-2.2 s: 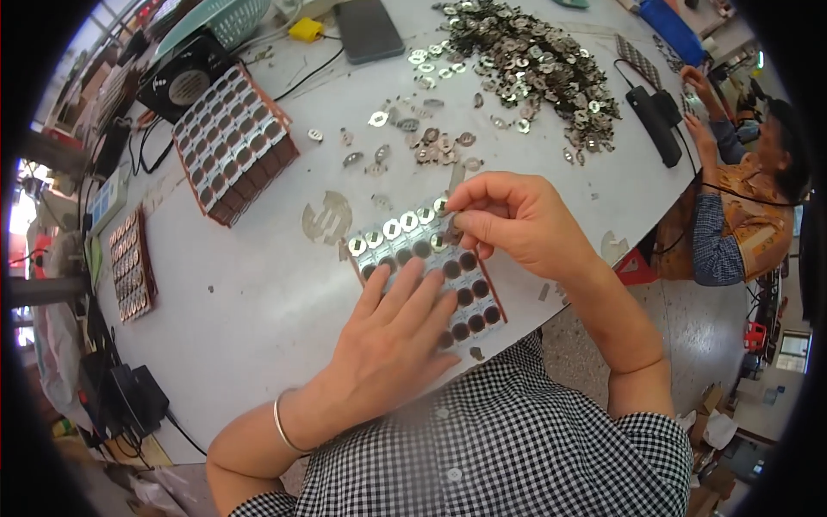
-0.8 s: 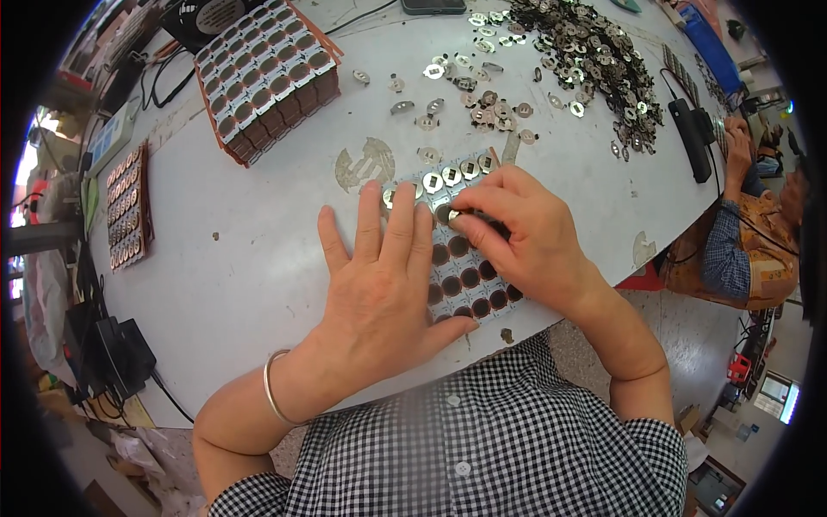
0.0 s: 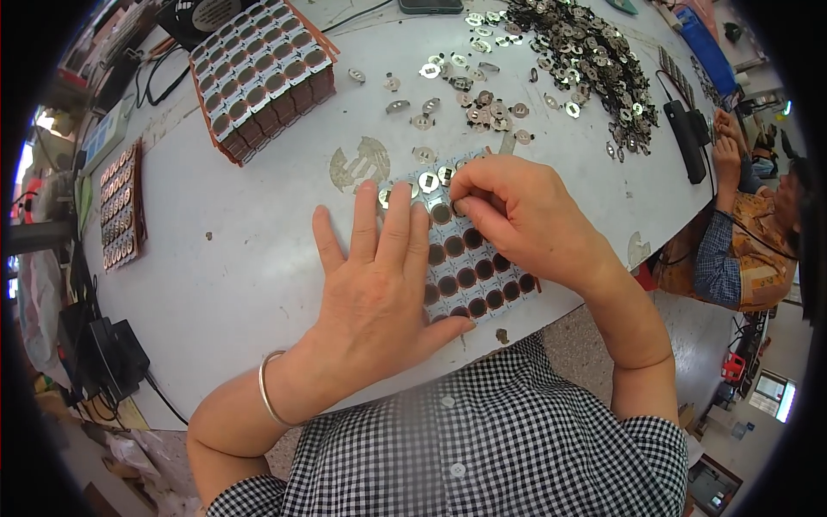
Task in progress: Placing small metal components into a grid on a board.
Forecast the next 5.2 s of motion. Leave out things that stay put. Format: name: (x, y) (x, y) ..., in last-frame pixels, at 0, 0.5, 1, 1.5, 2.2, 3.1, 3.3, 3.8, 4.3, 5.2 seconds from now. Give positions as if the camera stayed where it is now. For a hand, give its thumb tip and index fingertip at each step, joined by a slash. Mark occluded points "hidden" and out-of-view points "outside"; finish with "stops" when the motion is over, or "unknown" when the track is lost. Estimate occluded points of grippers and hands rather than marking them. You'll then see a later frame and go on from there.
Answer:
small metal contact disc: (457, 207) (460, 198) (459, 206) (461, 217) (475, 223) stops
small metal contact disc: (425, 154) (425, 154) (425, 154) (425, 154) hidden (432, 138) (503, 158) (541, 184) (542, 179) (520, 203)
right hand: (471, 195)/(460, 189) (468, 206)/(463, 187) (465, 219)/(464, 199) (462, 225)/(464, 208) (428, 153)/(419, 141) (456, 150)/(442, 141) (512, 146)/(496, 146) (562, 171)/(549, 153) (556, 181)/(557, 172) (526, 196)/(514, 189)

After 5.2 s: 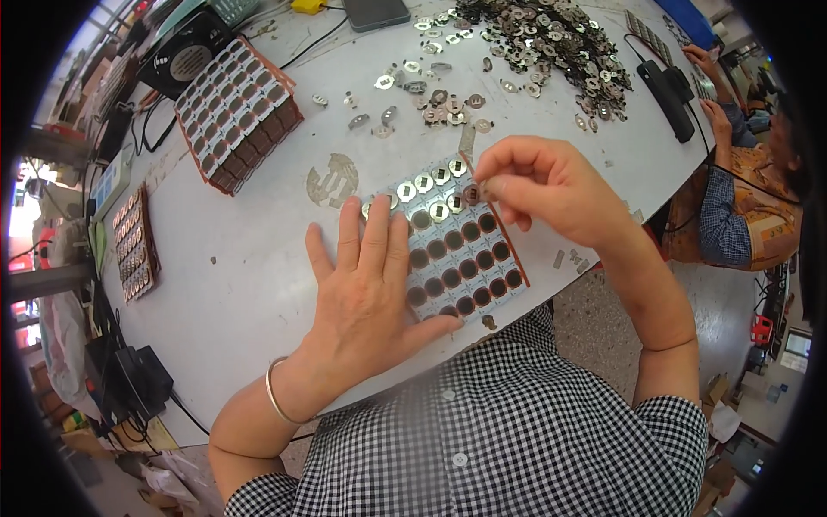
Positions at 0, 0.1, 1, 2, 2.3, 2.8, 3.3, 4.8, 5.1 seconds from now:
small metal contact disc: (483, 190) (454, 203) (422, 214) (421, 222) stops
small metal contact disc: (389, 115) (389, 115) (389, 115) (385, 131) (389, 128) (403, 105) (425, 221) (416, 224) (413, 226)
left hand: (445, 317)/(391, 219) (443, 312)/(392, 213) (438, 299)/(388, 202) (442, 304)/(392, 210) (442, 304)/(395, 211) (443, 304)/(394, 209) (435, 298)/(374, 196) (448, 297)/(377, 197) (448, 298)/(375, 200)
right hand: (489, 182)/(477, 178) (463, 204)/(455, 200) (434, 212)/(430, 199) (399, 127)/(390, 119) (417, 110)/(406, 99) (414, 110)/(418, 109) (439, 219)/(423, 210) (423, 236)/(418, 215) (430, 226)/(419, 203)

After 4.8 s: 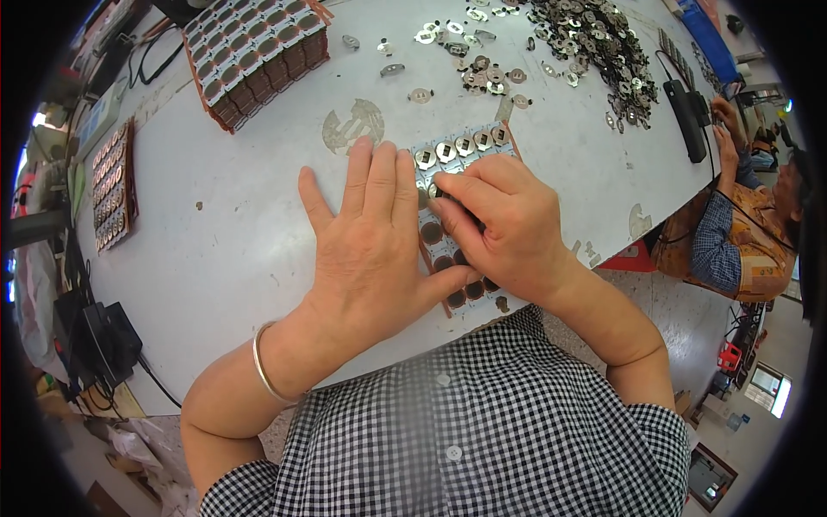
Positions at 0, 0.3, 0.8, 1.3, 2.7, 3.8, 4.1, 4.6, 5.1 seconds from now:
small metal contact disc: (435, 189) (432, 190) (413, 188) stops
small metal contact disc: (420, 94) (420, 94) (408, 94) (425, 96) (421, 187) (417, 178) (386, 196) stops
small metal contact disc: (392, 70) (392, 70) (392, 70) (392, 70) (392, 70) (392, 70) (392, 70) (423, 43) (464, 69)
left hand: (455, 272)/(398, 154) (457, 274)/(395, 156) (458, 276)/(395, 160) (458, 276)/(396, 160) (458, 297)/(480, 265) (459, 299)/(481, 261) (439, 304)/(458, 262) (443, 295)/(464, 248) (441, 306)/(473, 256)
right hand: (442, 204)/(442, 180) (451, 193)/(444, 167) (428, 89)/(420, 84) (436, 72)/(434, 73) (434, 175)/(422, 169) (428, 191)/(425, 168) (386, 165)/(381, 142) (429, 57)/(434, 52) (463, 75)/(458, 83)

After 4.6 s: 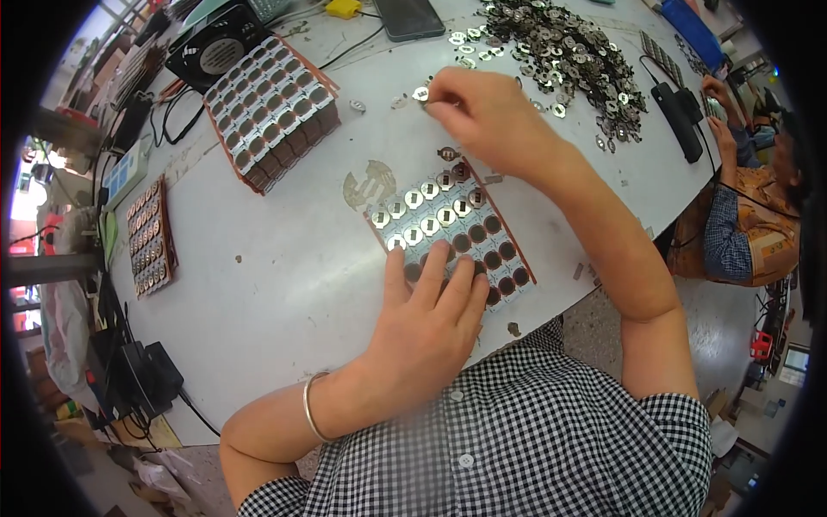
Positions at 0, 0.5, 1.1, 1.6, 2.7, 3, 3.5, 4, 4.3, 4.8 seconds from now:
small metal contact disc: (425, 103) (464, 122) (529, 237) (514, 238) stops
small metal contact disc: hidden hidden hidden hidden hidden (547, 149) (519, 131) (551, 154) (579, 159) (550, 153)
left hand: (464, 327)/(479, 283) (463, 336)/(488, 290) stops
right hand: (432, 114)/(436, 108) (464, 126)/(461, 133) (531, 238)/(519, 233) (521, 233)/(513, 222) (527, 170)/(519, 146) (560, 144)/(550, 133) (530, 133)/(524, 120) (574, 152)/(569, 150) (591, 168)/(588, 156) (555, 164)/(554, 137)

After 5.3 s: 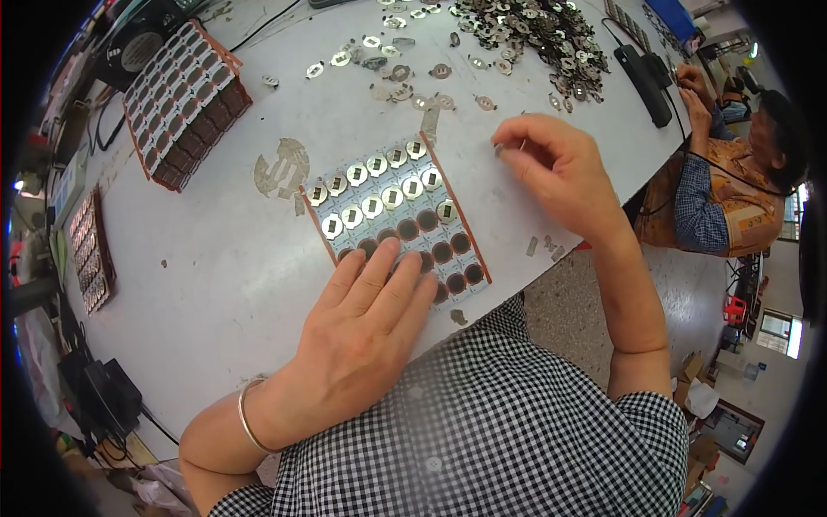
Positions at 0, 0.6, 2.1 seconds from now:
small metal contact disc: (499, 147) (481, 150) (435, 212)
right hand: (507, 154)/(495, 130) (487, 163)/(490, 136) (450, 205)/(445, 198)

